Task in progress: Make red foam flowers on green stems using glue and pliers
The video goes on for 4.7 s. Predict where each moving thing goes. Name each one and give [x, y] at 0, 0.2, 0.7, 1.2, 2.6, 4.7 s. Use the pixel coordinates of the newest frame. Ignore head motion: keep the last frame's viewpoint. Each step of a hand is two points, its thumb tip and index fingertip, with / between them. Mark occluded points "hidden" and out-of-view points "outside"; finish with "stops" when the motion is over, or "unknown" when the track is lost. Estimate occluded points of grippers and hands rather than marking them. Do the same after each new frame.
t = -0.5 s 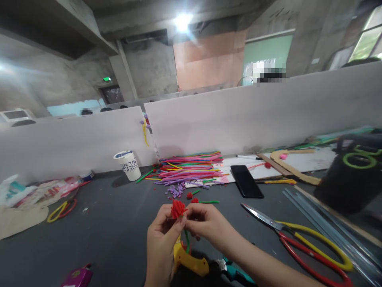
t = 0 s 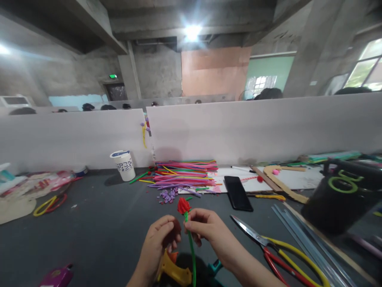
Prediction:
red flower on long green stem: [184, 210] [188, 211] [177, 220] [158, 218] [164, 240] hidden
teal-handled pliers: [214, 269] [214, 269] [214, 269] hidden [214, 243] [226, 238]
left hand: [179, 222]/[180, 230] [183, 228]/[180, 229] [185, 227]/[184, 226] [166, 222]/[164, 225] [171, 238]/[171, 242] unknown
right hand: [181, 219]/[180, 223] [184, 221]/[182, 224] [174, 235]/[174, 230] [191, 272]/[193, 257] [221, 267]/[205, 249] [218, 251]/[205, 249]

